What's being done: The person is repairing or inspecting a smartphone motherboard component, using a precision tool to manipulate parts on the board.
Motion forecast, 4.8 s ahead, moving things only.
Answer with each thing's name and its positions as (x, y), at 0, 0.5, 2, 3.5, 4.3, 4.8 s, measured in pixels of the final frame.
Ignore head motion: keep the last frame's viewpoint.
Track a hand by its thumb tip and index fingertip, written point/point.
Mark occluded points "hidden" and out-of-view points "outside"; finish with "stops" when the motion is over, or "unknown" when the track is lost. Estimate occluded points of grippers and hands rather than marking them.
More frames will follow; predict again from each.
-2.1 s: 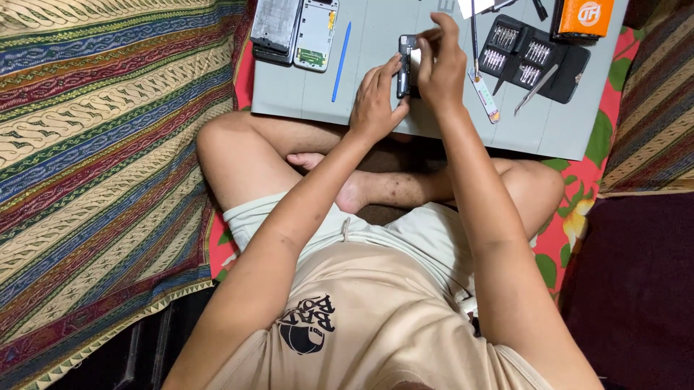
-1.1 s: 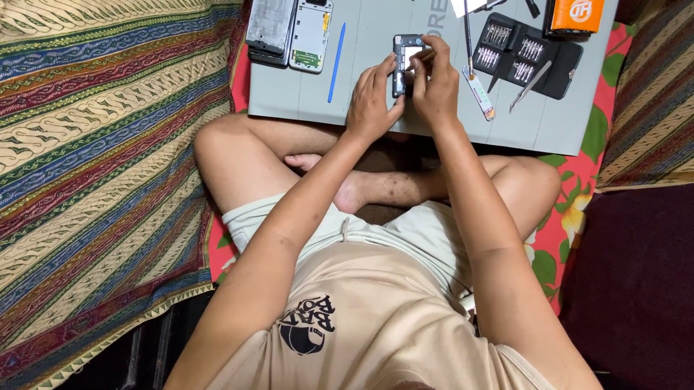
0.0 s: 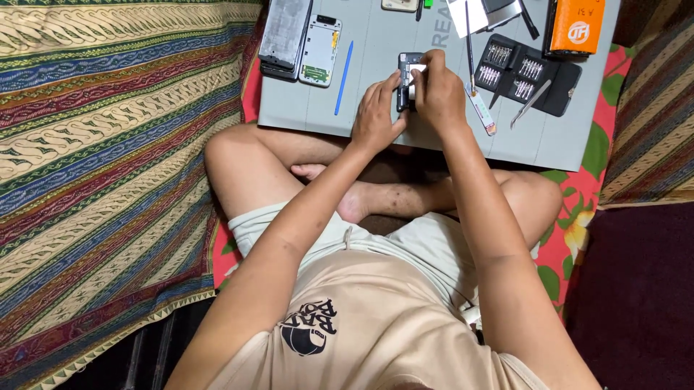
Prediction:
right hand: (418, 71)/(425, 60) (421, 75)/(430, 70) (410, 70)/(415, 58) (407, 79)/(413, 74) (410, 81)/(416, 75) (410, 82)/(420, 75)

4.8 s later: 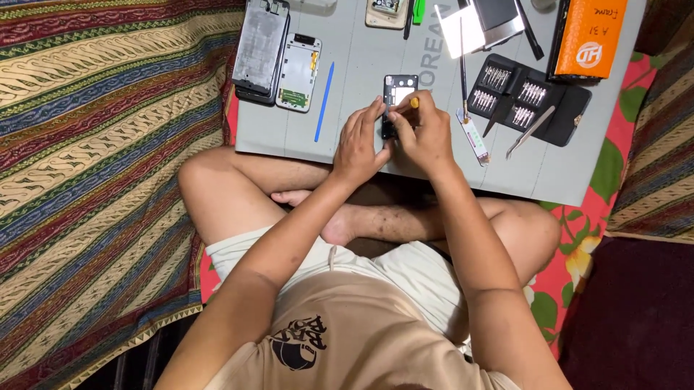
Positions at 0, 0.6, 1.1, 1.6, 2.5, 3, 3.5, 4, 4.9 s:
gold precision screwdriver: (406, 106) (402, 110) (397, 112) (395, 108) (454, 102) (438, 106) stops
left hand: (389, 142)/(379, 97) (387, 145)/(380, 97) (384, 146)/(379, 97) (381, 145)/(379, 95) (388, 140)/(391, 111) (388, 139)/(392, 111) (389, 139)/(391, 110) (389, 143)/(410, 119) (391, 145)/(409, 120)
right hand: (392, 113)/(403, 107) (393, 118)/(399, 111) (391, 121)/(392, 112) (386, 116)/(396, 112) (441, 105)/(446, 101) (426, 113)/(430, 108) stops

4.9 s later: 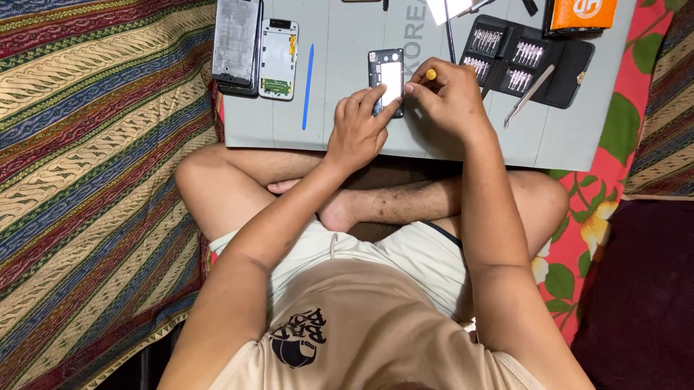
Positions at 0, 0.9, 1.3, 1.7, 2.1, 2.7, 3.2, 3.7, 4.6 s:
gold precision screwdriver: (423, 80) (411, 86) (411, 94) (413, 93) (414, 91) (413, 87) (414, 89) (404, 94) hidden
right hand: (413, 89)/(415, 84) (405, 79)/(431, 78) (409, 85)/(432, 81) (416, 81)/(439, 83) (405, 76)/(440, 81) (398, 83)/(428, 74) (411, 71)/(441, 82) (405, 85)/(417, 70) (399, 78)/(401, 104)

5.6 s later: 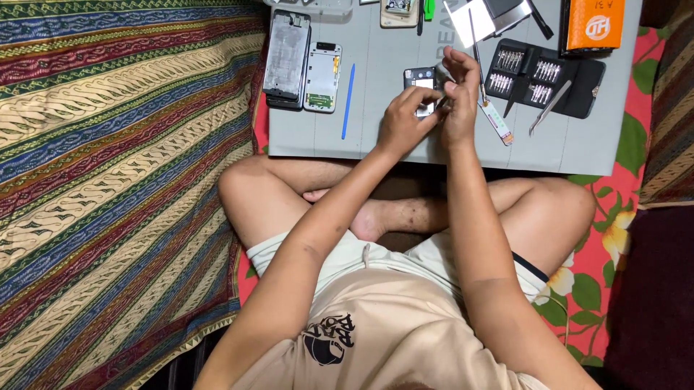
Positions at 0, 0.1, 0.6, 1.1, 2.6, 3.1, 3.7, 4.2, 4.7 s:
gold precision screwdriver: (446, 99) (447, 100) (444, 100) hidden hidden hidden (459, 93) (454, 108) (451, 108)
right hand: (450, 90)/(451, 52) (452, 91)/(452, 52) (451, 92)/(446, 60) (457, 87)/(438, 77) (441, 95)/(460, 95) (444, 97)/(452, 82) (458, 95)/(467, 80) (450, 111)/(459, 97) (447, 113)/(452, 98)

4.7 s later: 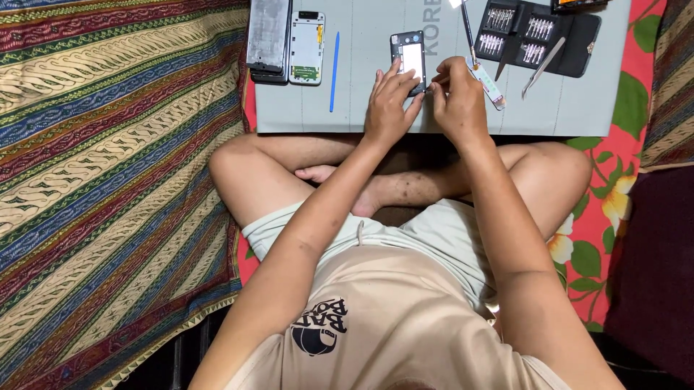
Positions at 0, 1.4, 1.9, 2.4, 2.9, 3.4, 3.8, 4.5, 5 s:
opened black smartphone with white label: (408, 63) (411, 60) (415, 63) (417, 62) (415, 63) (414, 63) (414, 63) (422, 63) (417, 67)
gold precision screwdriver: (441, 81) (441, 82) (420, 85) (409, 84) (421, 79) (410, 84) (402, 87) (403, 85) (471, 70)
left hand: (419, 96)/(419, 82) (399, 97)/(405, 90) (401, 98)/(401, 85) (395, 101)/(399, 77) (393, 98)/(397, 75) (393, 98)/(397, 77) (394, 99)/(397, 81) (397, 98)/(400, 81) (406, 101)/(400, 89)
right hand: (438, 86)/(442, 70) (432, 81)/(442, 62) (413, 84)/(424, 65) (402, 90)/(410, 71) (418, 82)/(429, 60) (412, 91)/(413, 71) (404, 94)/(402, 78) (399, 84)/(404, 78) (477, 56)/(495, 52)

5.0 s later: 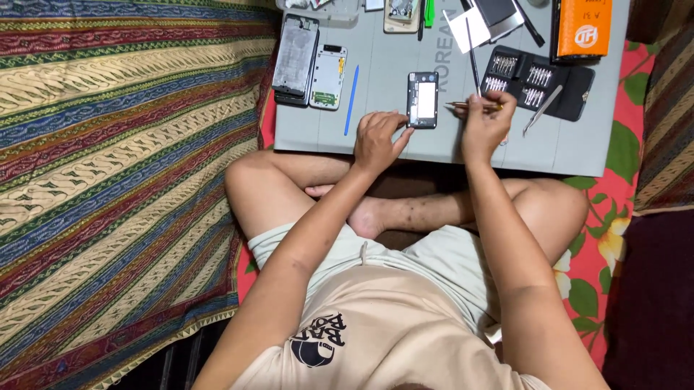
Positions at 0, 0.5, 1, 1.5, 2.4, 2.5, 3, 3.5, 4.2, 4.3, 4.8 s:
gold precision screwdriver: (472, 106) (462, 105) (462, 104) (461, 101) (453, 101) (453, 100) (452, 100) (451, 99) (451, 98) (451, 96) hidden
left hand: (411, 129)/(407, 119) (408, 131)/(408, 116) (402, 138)/(405, 120) (391, 146)/(395, 129) (390, 146)/(395, 128) (391, 147)/(396, 128) (390, 148)/(395, 127) (395, 163)/(394, 129) (399, 173)/(401, 132) (399, 173)/(402, 132) (404, 167)/(405, 135)
right hand: (477, 94)/(493, 92) (458, 101)/(467, 99) (458, 105)/(467, 102) (456, 101)/(463, 107) (450, 107)/(456, 112) (450, 107)/(456, 112) (448, 109)/(455, 115) (447, 105)/(454, 103) (447, 103)/(453, 97) (447, 102)/(454, 95) (452, 89)/(458, 91)

